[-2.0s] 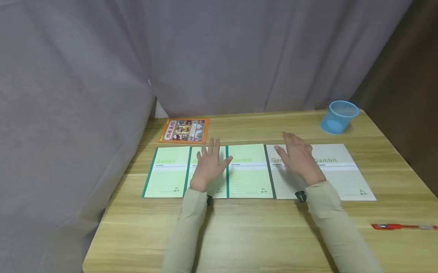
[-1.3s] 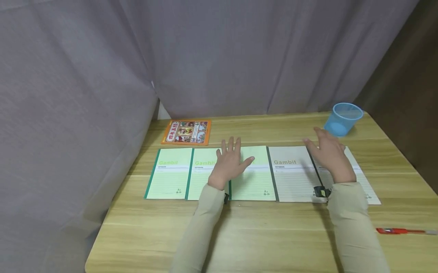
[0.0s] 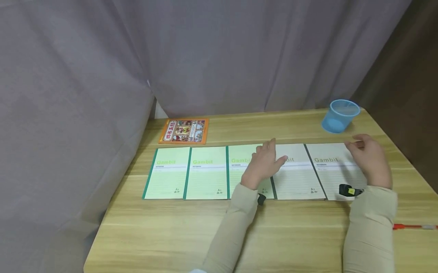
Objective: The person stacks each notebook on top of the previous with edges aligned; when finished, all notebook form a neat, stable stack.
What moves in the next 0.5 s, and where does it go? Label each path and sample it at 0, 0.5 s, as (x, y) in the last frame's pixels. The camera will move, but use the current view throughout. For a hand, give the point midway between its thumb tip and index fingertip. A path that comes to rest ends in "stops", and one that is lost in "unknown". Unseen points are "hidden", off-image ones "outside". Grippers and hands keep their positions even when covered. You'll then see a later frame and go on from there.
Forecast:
left hand: (286, 147) (304, 154)

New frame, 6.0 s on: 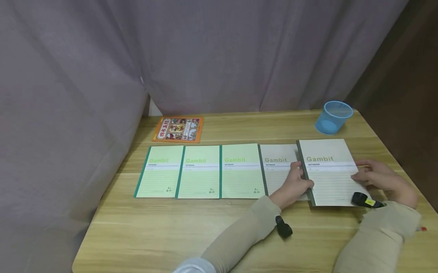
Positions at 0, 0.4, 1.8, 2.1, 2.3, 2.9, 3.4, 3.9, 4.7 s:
gray Gambit notebook: (331, 171) (327, 167) (301, 148) (296, 146) (292, 145) (279, 143) (267, 145) (255, 149) (244, 156)
left hand: (315, 172) (310, 166) (281, 146) (277, 144) (273, 143) (261, 141) (250, 145) (239, 148) (230, 154)
right hand: (360, 171) (356, 165) (328, 145) (323, 142) (320, 141) (307, 140) (296, 141) (283, 146) (271, 152)

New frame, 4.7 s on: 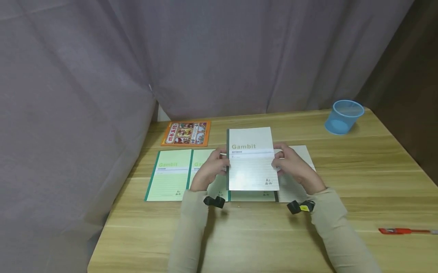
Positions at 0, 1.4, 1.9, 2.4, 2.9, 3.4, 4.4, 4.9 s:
gray Gambit notebook: (252, 159) (250, 171) stops
left hand: (237, 156) (237, 170) (237, 171) (238, 172) (237, 172) (238, 168) (267, 165) (279, 173)
right hand: (279, 154) (276, 166) (276, 168) (276, 167) (275, 169) (278, 165) (311, 160) (318, 165)

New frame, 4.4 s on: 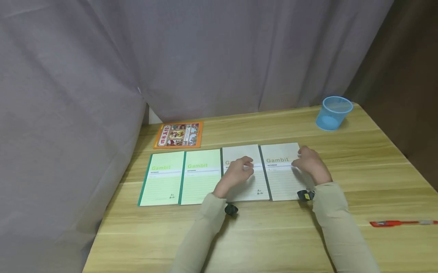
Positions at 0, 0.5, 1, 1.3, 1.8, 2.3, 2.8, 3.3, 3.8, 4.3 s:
gray Gambit notebook: (287, 171) (287, 171) (287, 171) (290, 170) (292, 171) (289, 171) (287, 170) (284, 166) (280, 164) (276, 163)
left hand: (260, 164) (272, 171) (275, 171) (276, 172) (277, 168) (273, 168) (271, 168) (268, 164) (263, 162) (260, 159)
right hand: (303, 158) (309, 162) (311, 164) (314, 165) (313, 167) (312, 167) (309, 164) (308, 158) (303, 158) (300, 155)

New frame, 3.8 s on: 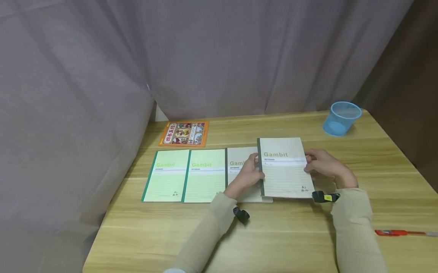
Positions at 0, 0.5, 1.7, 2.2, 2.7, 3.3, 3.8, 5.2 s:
gray Gambit notebook: (285, 167) (281, 166) (264, 159) (256, 160) (251, 163) (248, 168) (249, 171) (249, 173)
left hand: (268, 164) (265, 161) (248, 153) (239, 153) (235, 155) (233, 161) (233, 164) (234, 167)
right hand: (309, 162) (306, 158) (291, 153) (283, 154) (277, 156) (274, 162) (272, 164) (272, 167)

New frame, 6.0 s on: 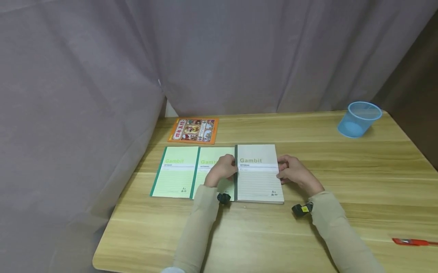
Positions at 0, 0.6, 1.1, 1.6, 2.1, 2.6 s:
left hand: (244, 167) (240, 162) (228, 156) (221, 154) (213, 154) unknown
right hand: (283, 168) (283, 161) (269, 152) (253, 149) (236, 147) unknown

